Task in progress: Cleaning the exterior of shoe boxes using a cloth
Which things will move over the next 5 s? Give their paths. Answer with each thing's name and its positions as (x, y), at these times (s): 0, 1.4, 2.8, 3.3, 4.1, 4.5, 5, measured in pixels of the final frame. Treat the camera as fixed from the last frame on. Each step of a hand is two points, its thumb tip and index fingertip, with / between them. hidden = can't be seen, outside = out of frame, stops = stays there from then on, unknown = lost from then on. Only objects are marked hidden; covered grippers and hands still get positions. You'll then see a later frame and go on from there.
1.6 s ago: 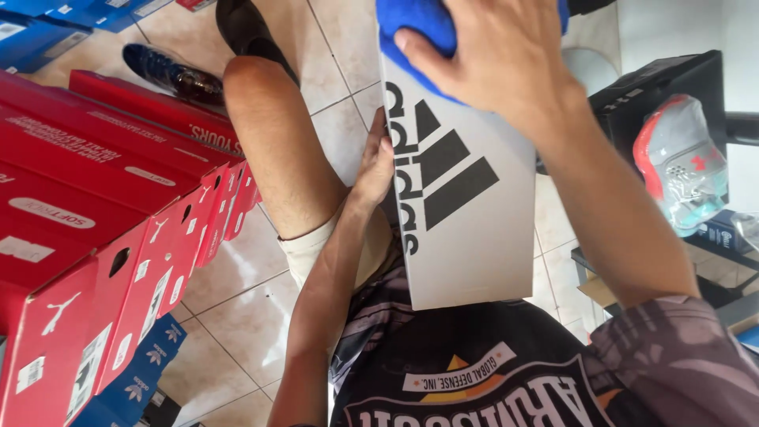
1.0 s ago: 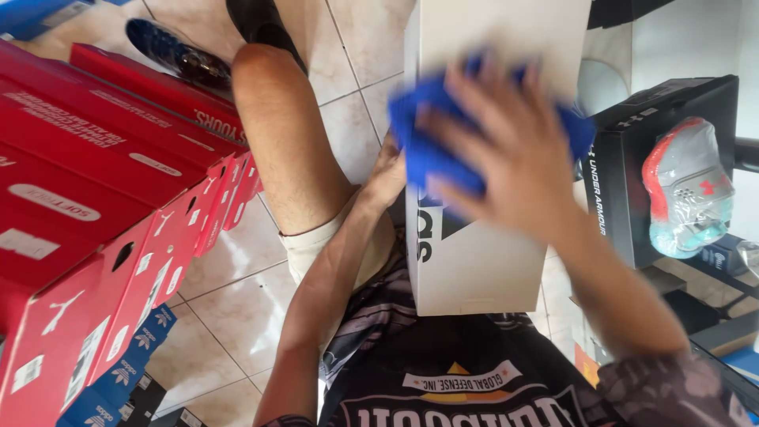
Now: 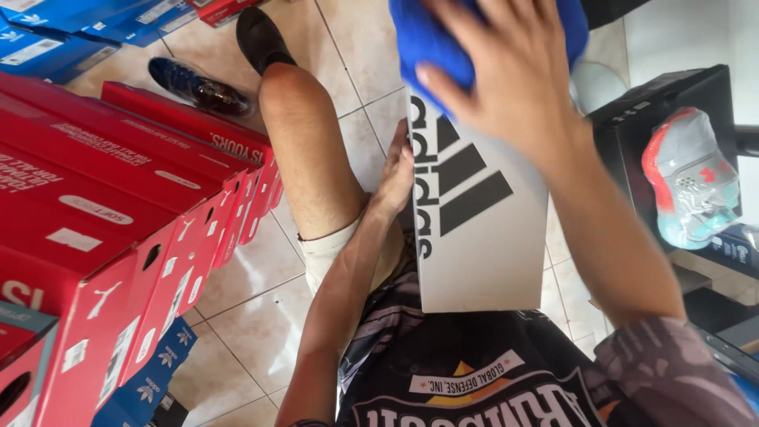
blue cleaning cloth: hidden (465, 286) (450, 239) (434, 203) (460, 170) (445, 197) (453, 56)
white Adidas shoe box: (480, 166) (449, 160) (451, 134) (421, 137) (477, 186) (451, 178) (448, 195)
left hand: (409, 148)/(415, 118) (376, 177)/(382, 173) (378, 174)/(404, 174) (377, 175)/(407, 158) (406, 176)/(416, 165) (386, 173)/(404, 167) (385, 170)/(396, 166)

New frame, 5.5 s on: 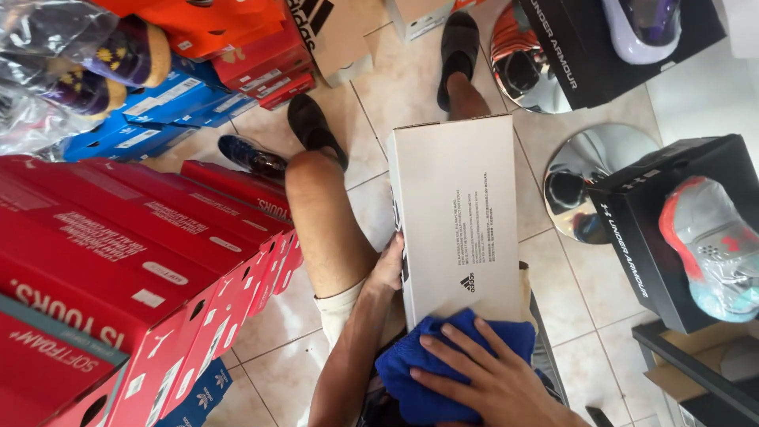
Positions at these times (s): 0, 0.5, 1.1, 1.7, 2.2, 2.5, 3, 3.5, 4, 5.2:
blue cleaning cloth: (448, 365) (436, 123) (445, 151) (435, 327) (462, 235) (556, 302) (574, 244) (602, 272) (558, 261) (597, 256)
white Adidas shoe box: (459, 243) (458, 250) (468, 261) (450, 223) (456, 244) (468, 245) (498, 230) (509, 244) (471, 224) (529, 229)
left hand: (397, 235)/(410, 230) (403, 231)/(420, 225) (394, 234)/(411, 231) (405, 235)/(422, 233) (396, 232)/(419, 229) (388, 252)/(406, 229) (474, 299)/(435, 218) (481, 305)/(432, 228) (490, 298)/(422, 218) (525, 336)/(455, 239)
right hand: (435, 422)/(413, 366) (409, 165)/(427, 108) (426, 197)/(439, 144) (425, 371)/(406, 318) (446, 284)/(464, 223) (533, 331)/(563, 258) (592, 261)/(575, 247) (584, 303)/(588, 263) (540, 274)/(545, 252) (577, 286)/(602, 233)

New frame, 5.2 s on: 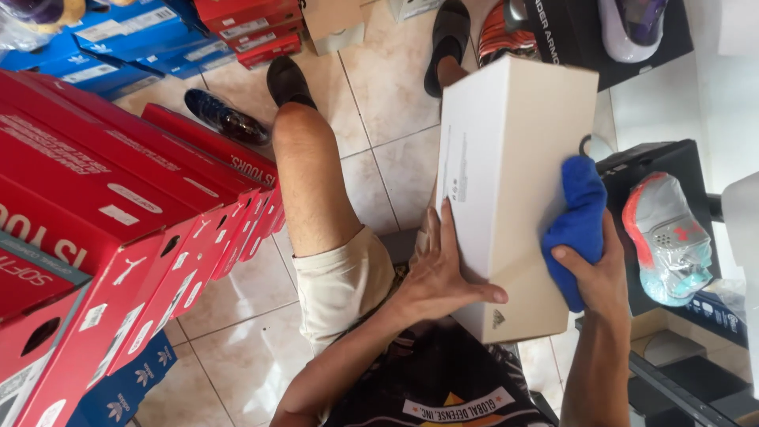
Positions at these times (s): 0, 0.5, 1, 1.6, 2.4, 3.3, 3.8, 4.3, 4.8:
blue cleaning cloth: (578, 225) (555, 166) (393, 113) (379, 2) (385, 3) (384, 66) (377, 65) (527, 113) (589, 236)
white Adidas shoe box: (516, 196) (407, 102) (390, 5) (406, 1) outside hidden hidden hidden hidden
white Adidas shoe box: (333, 23) (333, 23) (333, 23) (333, 23) (333, 23) (329, 30) (342, 42) (388, 9) (493, 140)
left hand: (506, 294)/(443, 199) (393, 182)/(371, 135) (379, 41)/(376, 36) outside outside (327, 65)/(316, 85) (344, 82)/(333, 78) (371, 63)/(367, 70) (441, 216)/(415, 185)
right hand: (556, 253)/(583, 205) (545, 178)/(571, 125) (415, 125)/(366, 116) (386, 18)/outside (391, 17)/outside (393, 79)/(391, 47) (389, 77)/(386, 45) (518, 130)/(526, 91) (591, 249)/(597, 230)

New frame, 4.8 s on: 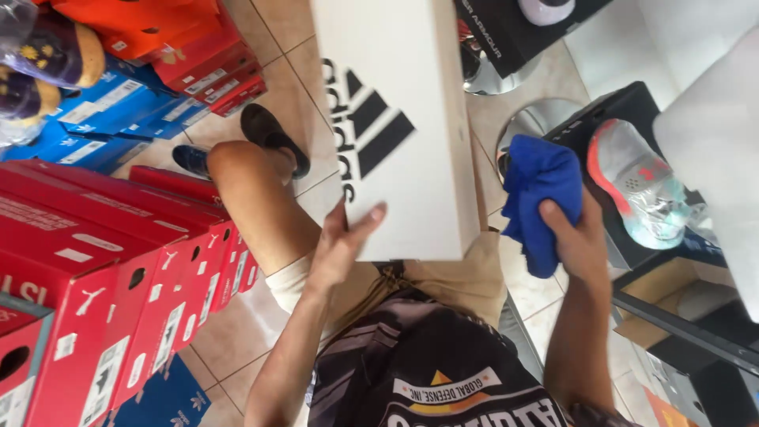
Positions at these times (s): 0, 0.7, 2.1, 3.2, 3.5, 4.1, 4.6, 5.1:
blue cleaning cloth: (542, 196) (477, 219) (399, 245) (408, 82) (396, 243) (429, 46) (444, 156) (489, 144)
white Adidas shoe box: (395, 128) (448, 165) (411, 145) (407, 190) (423, 134) (421, 168) (417, 160) (434, 151)
left hand: (387, 212)/(366, 189) (403, 182)/(384, 124) (355, 158)/(366, 116) (370, 155)/(376, 115) (378, 154)/(380, 112) (378, 166)/(378, 129) (390, 262)/(364, 196) (369, 231)/(368, 200)
right hand: (545, 207)/(549, 188) (457, 253)/(471, 199) (387, 284)/(372, 230) (368, 115)/(386, 54) (391, 294)/(351, 239) (401, 92)/(421, 27) (436, 194)/(443, 146) (450, 185)/(493, 125)

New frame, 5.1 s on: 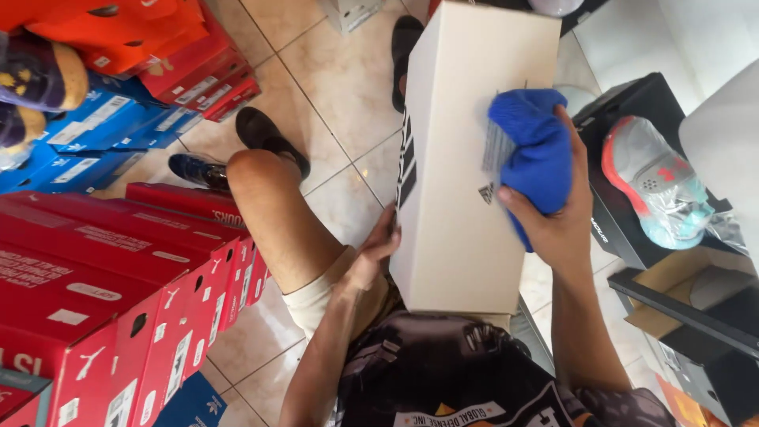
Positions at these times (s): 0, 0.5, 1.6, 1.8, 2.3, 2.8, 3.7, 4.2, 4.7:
blue cleaning cloth: (534, 154) (480, 120) (446, 92) (456, 259) (452, 111) (453, 88) (414, 73) (517, 265) (413, 287)
white Adidas shoe box: (472, 160) (477, 168) (467, 180) (462, 165) (467, 179) (472, 185) (469, 184) (445, 179) (463, 149)
left hand: (395, 237)/(391, 201) (422, 248)/(409, 177) (427, 271)/(403, 199) (436, 282)/(409, 199) (438, 294)/(405, 213) (452, 314)/(417, 211) (446, 308)/(416, 216) (424, 313)/(406, 214) (392, 260)/(386, 220)
right hand: (489, 197)/(538, 135) (455, 172)/(471, 112) (415, 148)/(428, 84) (429, 304)/(426, 246) (426, 159)/(440, 99) (429, 142)/(447, 78) (402, 74)/(419, 35) (512, 310)/(533, 228) (407, 345)/(397, 291)

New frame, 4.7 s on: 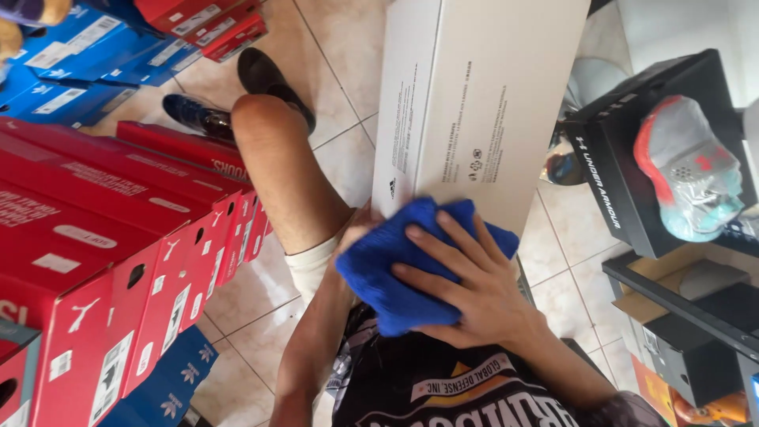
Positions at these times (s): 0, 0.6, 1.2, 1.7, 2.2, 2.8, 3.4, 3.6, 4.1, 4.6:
blue cleaning cloth: (415, 263) (452, 46) (453, 36) (421, 236) (416, 140) (422, 41) (418, 132) (439, 47) (485, 177) (457, 219)
white Adidas shoe box: (474, 125) (449, 157) (454, 147) (451, 139) (434, 174) (428, 172) (430, 173) (427, 171) (353, 100) (360, 116)
left hand: (392, 236)/(388, 195) (384, 220)/(395, 191) (379, 219)/(391, 184) (380, 212)/(394, 182) (358, 195)/(378, 164) (366, 211)/(383, 175) (367, 212)/(385, 179) (357, 212)/(383, 175) (353, 166)/(329, 142) (284, 201)/(294, 164)
right hand: (406, 322)/(399, 267) (434, 28)/outside (418, 57)/outside (391, 281)/(421, 227) (387, 193)/(390, 118) (395, 55)/outside (401, 158)/(405, 94) (423, 49)/outside (480, 170)/(489, 135) (431, 243)/(436, 194)

